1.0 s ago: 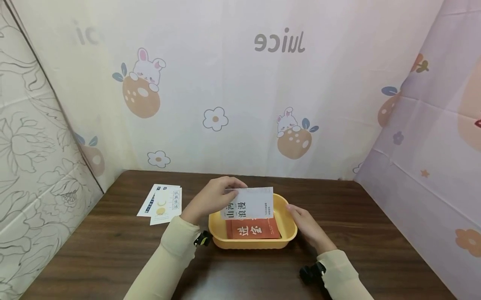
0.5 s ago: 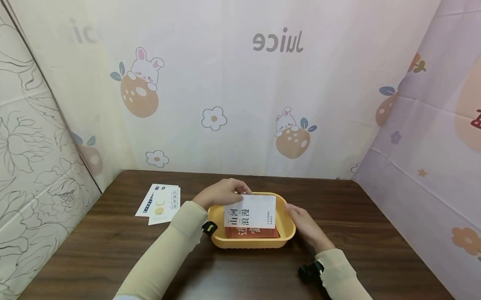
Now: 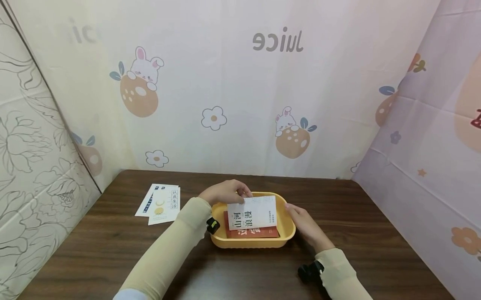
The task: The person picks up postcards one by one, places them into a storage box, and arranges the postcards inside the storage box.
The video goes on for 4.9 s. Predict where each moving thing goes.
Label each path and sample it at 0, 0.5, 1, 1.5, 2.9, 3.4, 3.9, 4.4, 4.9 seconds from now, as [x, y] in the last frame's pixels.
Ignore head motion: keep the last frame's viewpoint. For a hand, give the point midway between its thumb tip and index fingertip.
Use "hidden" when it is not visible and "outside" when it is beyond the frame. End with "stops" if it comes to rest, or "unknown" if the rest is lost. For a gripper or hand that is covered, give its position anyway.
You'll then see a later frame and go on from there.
white postcard with large black characters: [252, 212] [251, 217] [251, 221] stops
left hand: [255, 202] [255, 207] [253, 211] [253, 211] [252, 206] [243, 185] [210, 179] [184, 188] [163, 206]

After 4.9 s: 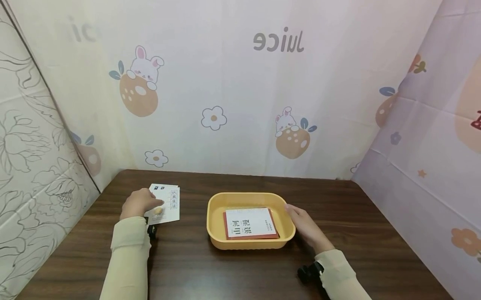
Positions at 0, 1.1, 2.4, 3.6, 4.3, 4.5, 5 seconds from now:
white postcard with yellow sun and moon: [165, 206] [166, 205] [169, 187] [185, 175] [212, 178] [219, 181] [237, 189]
left hand: [163, 206] [165, 205] [162, 177] [179, 163] [213, 166] [220, 170] [241, 177]

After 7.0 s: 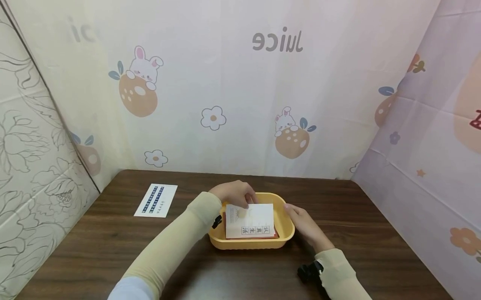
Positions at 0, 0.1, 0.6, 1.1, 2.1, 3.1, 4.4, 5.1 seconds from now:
left hand: [259, 208] [259, 209] [259, 212] [256, 216] [255, 217] [253, 193] [187, 178] [156, 199]

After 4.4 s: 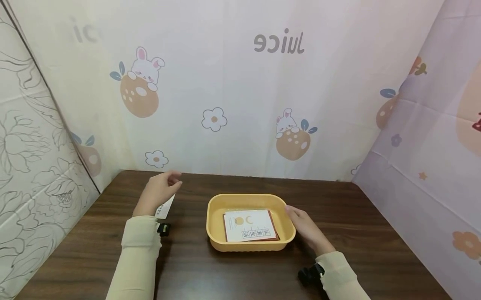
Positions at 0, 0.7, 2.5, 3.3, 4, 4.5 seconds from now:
white postcard with two blue text stripes: [163, 208] [157, 201] [159, 196] [159, 187] [175, 172] [190, 171]
left hand: [187, 180] [156, 200] [147, 199] [147, 181] [162, 164] [178, 161]

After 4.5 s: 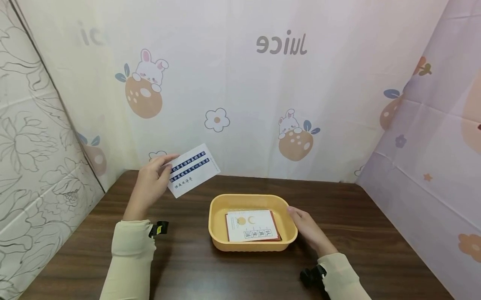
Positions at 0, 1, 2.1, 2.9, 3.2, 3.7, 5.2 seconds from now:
white postcard with two blue text stripes: [192, 170] [233, 190] [249, 214] [250, 219] [250, 219] [252, 225] [250, 225]
left hand: [181, 161] [228, 181] [250, 200] [250, 204] stops

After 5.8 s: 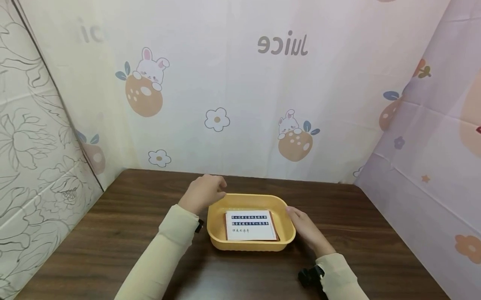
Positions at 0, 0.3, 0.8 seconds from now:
left hand: [232, 192] [221, 189] [204, 189]

